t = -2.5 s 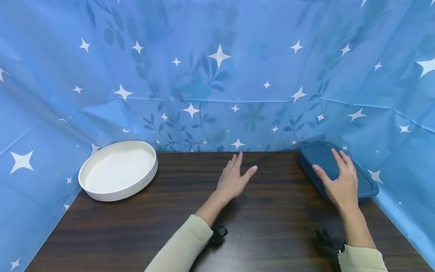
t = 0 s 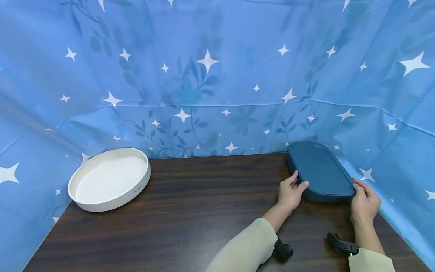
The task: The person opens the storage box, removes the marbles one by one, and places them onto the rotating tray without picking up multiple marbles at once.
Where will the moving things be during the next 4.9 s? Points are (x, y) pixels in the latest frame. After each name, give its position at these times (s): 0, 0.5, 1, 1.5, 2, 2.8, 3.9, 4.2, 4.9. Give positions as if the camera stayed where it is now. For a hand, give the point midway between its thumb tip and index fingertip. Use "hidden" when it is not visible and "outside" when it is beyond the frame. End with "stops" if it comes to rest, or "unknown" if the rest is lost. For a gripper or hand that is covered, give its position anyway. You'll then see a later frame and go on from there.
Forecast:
dark blue storage box: (319, 178) (311, 177) (302, 178) (288, 177) (272, 178) (245, 177) (226, 179) stops
dark blue box lid: (321, 168) (312, 169) (302, 169) (289, 169) (273, 169) (246, 170) (227, 171) stops
left hand: (307, 176) (299, 176) (289, 177) (275, 177) (257, 177) (229, 179) (208, 181) stops
right hand: (361, 182) (349, 178) (338, 177) (323, 178) (305, 178) (276, 179) (254, 178) (233, 184) (218, 196)

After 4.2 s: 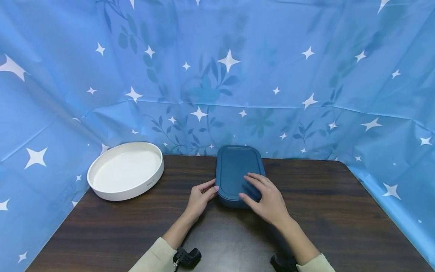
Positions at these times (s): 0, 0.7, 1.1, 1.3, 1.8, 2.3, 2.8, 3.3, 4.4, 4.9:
dark blue box lid: (241, 173) (241, 173) (242, 173) (241, 173) (242, 170) (245, 166) (262, 149) (281, 158) (282, 165) (285, 169)
right hand: (246, 187) (230, 197) (230, 197) (230, 197) (230, 194) (242, 183) (277, 165) (308, 162) (313, 171) (316, 172)

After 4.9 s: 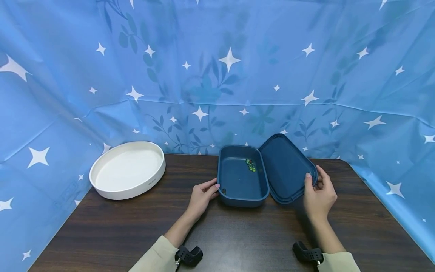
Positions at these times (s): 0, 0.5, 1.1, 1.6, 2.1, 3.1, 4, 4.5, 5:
dark blue box lid: (287, 168) (290, 173) (290, 178) stops
left hand: (222, 182) (222, 182) (222, 182) (222, 182) (222, 182) (216, 176) (152, 161) (108, 169) (95, 179)
right hand: (318, 170) (322, 176) (319, 187) (317, 192) (316, 193) (279, 171) (269, 173) stops

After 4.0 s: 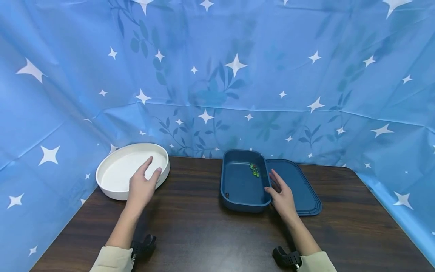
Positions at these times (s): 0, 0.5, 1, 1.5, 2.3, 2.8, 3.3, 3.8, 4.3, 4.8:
round white rotating tray: (133, 172) (133, 172) (133, 170) (133, 171) (160, 175) (172, 174) (179, 174) stops
left hand: (157, 162) (115, 168) (101, 178) (101, 180) (127, 178) (142, 176) (150, 176) (153, 175) stops

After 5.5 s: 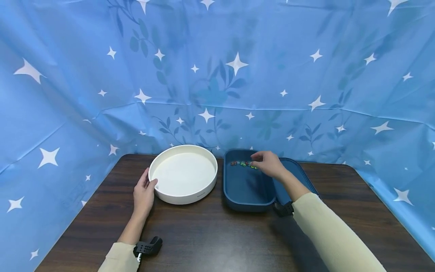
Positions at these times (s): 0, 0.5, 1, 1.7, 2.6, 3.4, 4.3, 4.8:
green glass marble: (243, 164) (243, 164) (243, 164) (241, 164) (230, 160) (187, 178) (186, 181) (185, 181)
right hand: (254, 161) (249, 162) (246, 162) (244, 167) (232, 160) (189, 177) (188, 180) (189, 174)

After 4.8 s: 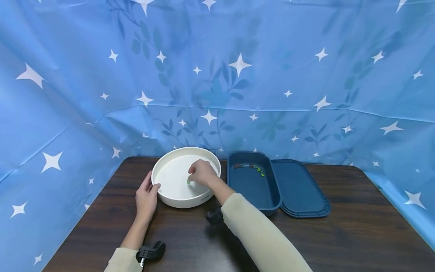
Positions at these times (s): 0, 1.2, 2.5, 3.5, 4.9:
yellow-green glass marble: (247, 165) (247, 165) (218, 155) (192, 177) (193, 178)
right hand: (192, 177) (248, 164) (221, 156) (195, 179) (239, 169)

